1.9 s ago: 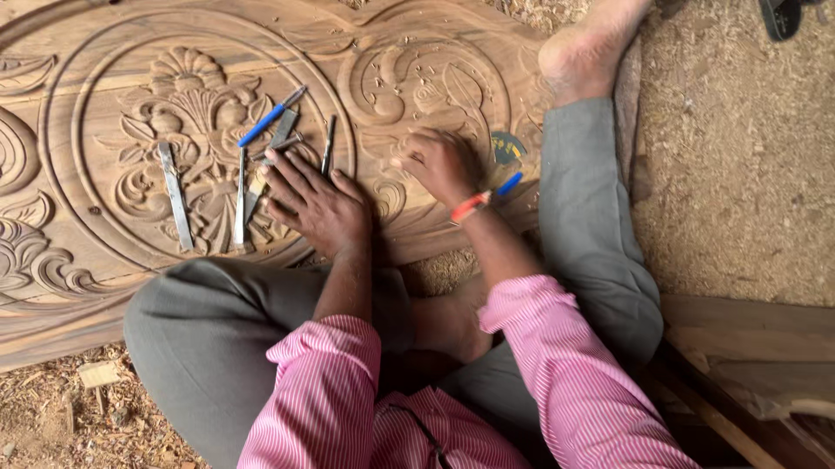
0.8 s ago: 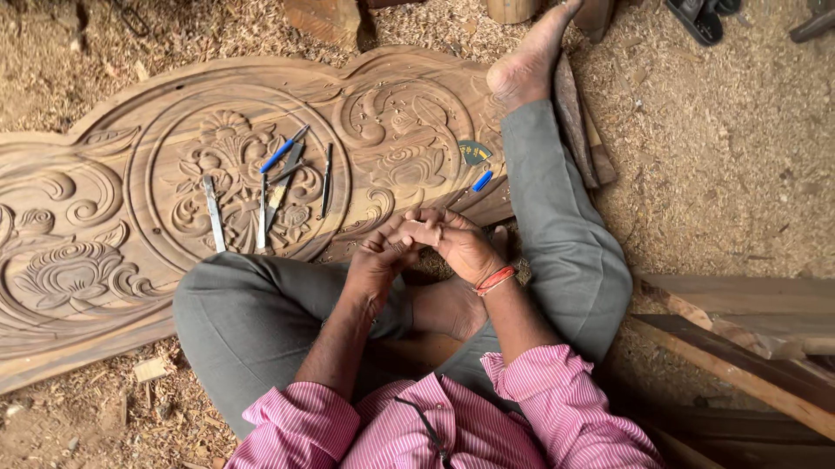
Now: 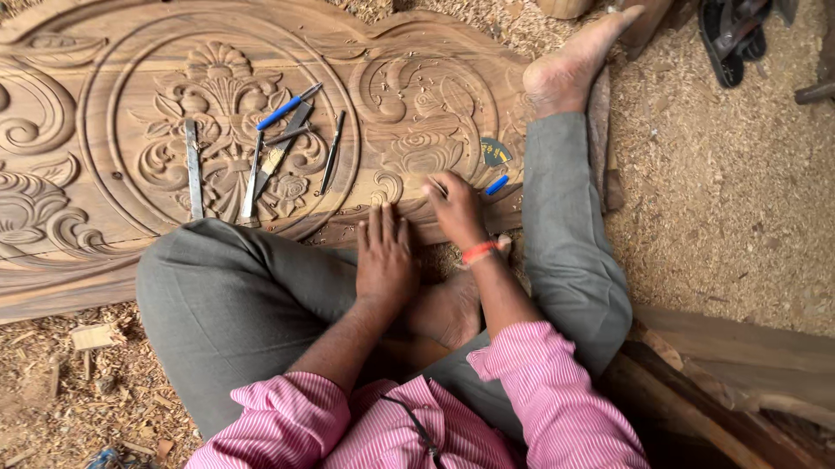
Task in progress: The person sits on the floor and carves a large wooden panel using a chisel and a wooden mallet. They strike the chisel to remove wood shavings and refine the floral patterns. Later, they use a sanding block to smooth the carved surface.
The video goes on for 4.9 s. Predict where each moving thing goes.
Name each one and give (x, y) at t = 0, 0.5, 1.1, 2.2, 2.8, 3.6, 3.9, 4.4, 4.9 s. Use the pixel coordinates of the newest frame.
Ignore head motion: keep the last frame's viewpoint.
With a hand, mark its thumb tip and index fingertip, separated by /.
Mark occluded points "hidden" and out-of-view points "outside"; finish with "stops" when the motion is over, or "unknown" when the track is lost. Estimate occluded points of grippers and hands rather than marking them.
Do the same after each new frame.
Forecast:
small reddish-brown sandpaper piece: (437, 188) (410, 157) hidden hidden (406, 138) (425, 130) (437, 148) (456, 176) (473, 202)
left hand: (412, 253)/(400, 211) (422, 244)/(406, 204) (425, 244)/(412, 202) (428, 247)/(412, 202) (425, 245)/(415, 203) (430, 247)/(418, 205) (430, 247)/(418, 204) (434, 252)/(421, 209) (427, 268)/(417, 221)
right hand: (425, 187)/(427, 181) (403, 155)/(410, 156) (388, 145)/(394, 140) (397, 141)/(403, 137) (400, 137)/(410, 139) (421, 137)/(425, 135) (408, 134)/(416, 126) (452, 152)/(459, 151) (487, 185)/(497, 169)

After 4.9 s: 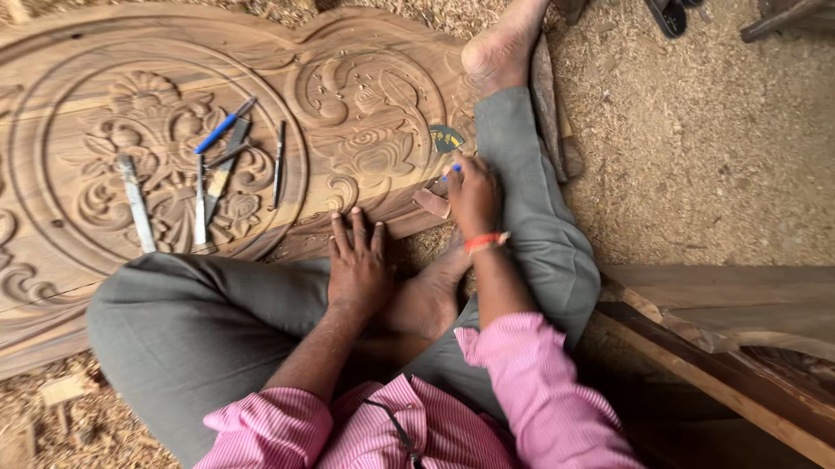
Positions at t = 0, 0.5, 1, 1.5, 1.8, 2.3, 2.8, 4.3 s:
green sandpaper piece with yellow print: (446, 138) (440, 126) (356, 124) (364, 132) (354, 126) (360, 123) hidden (402, 103)
left hand: (395, 265)/(379, 219) (393, 249)/(378, 210) (389, 240)/(372, 203) (391, 242)/(375, 204) (389, 240)/(373, 203) (389, 237)/(374, 200) (390, 236)/(374, 200) (396, 241)/(378, 202)
right hand: (446, 172)/(454, 155) (426, 131)/(443, 129) (356, 127)/(366, 120) (363, 132)/(370, 127) (353, 128)/(360, 123) (356, 127)/(368, 124) (331, 139)/(341, 136) (386, 107)/(393, 114)

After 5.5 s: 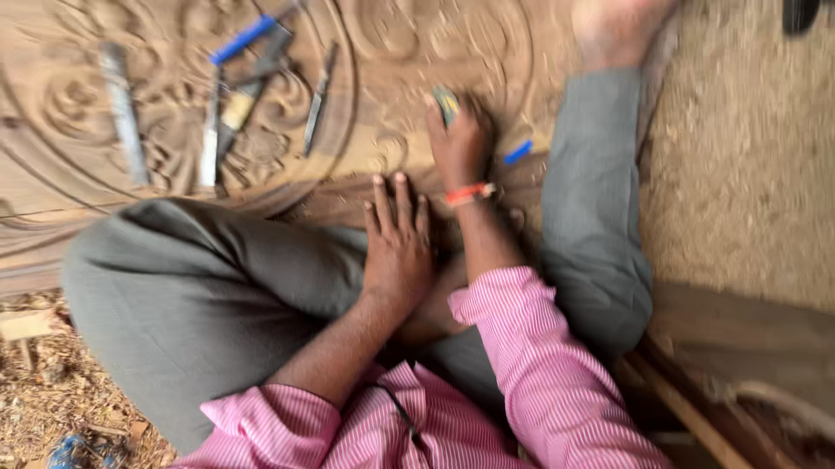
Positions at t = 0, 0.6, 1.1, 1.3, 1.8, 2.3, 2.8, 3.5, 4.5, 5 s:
green sandpaper piece with yellow print: (446, 103) (504, 115) (430, 209) (421, 215) (466, 161) (456, 90) (463, 78) (462, 71) stops
left hand: (425, 240)/(419, 194) (427, 246)/(414, 193) (420, 212)/(418, 220) (410, 215)/(408, 228) (426, 249)/(415, 242) (436, 267)/(423, 249) stops
right hand: (429, 102)/(442, 103) (486, 112)/(489, 111) (429, 221)/(428, 192) (427, 215)/(422, 205) (456, 162)/(454, 162) (439, 88)/(451, 92) (441, 76)/(457, 81) (441, 75)/(458, 74) (442, 74)/(454, 57) (441, 78)/(455, 67)

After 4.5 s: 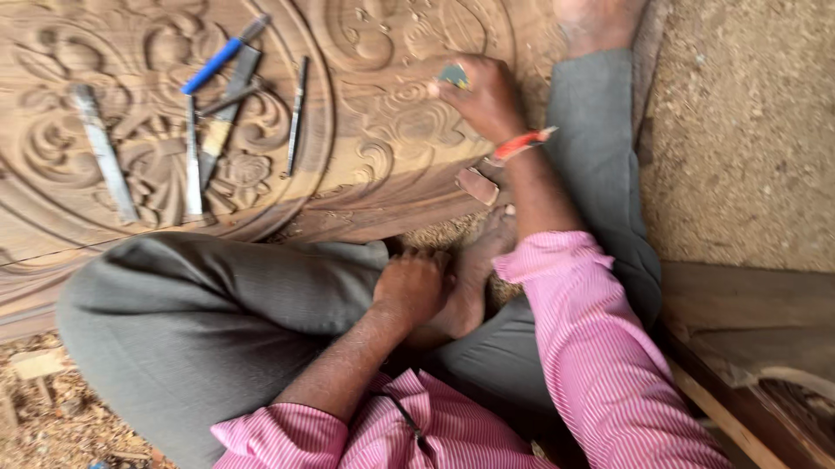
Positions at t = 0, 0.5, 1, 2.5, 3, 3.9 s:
green sandpaper piece with yellow print: (453, 77) (452, 74) (451, 61) (422, 97) (427, 95) (434, 157)
right hand: (435, 86)/(446, 67) (435, 89)/(448, 76) (436, 77)/(447, 66) (412, 98)/(422, 103) (412, 92)/(422, 89) (424, 160)/(431, 156)

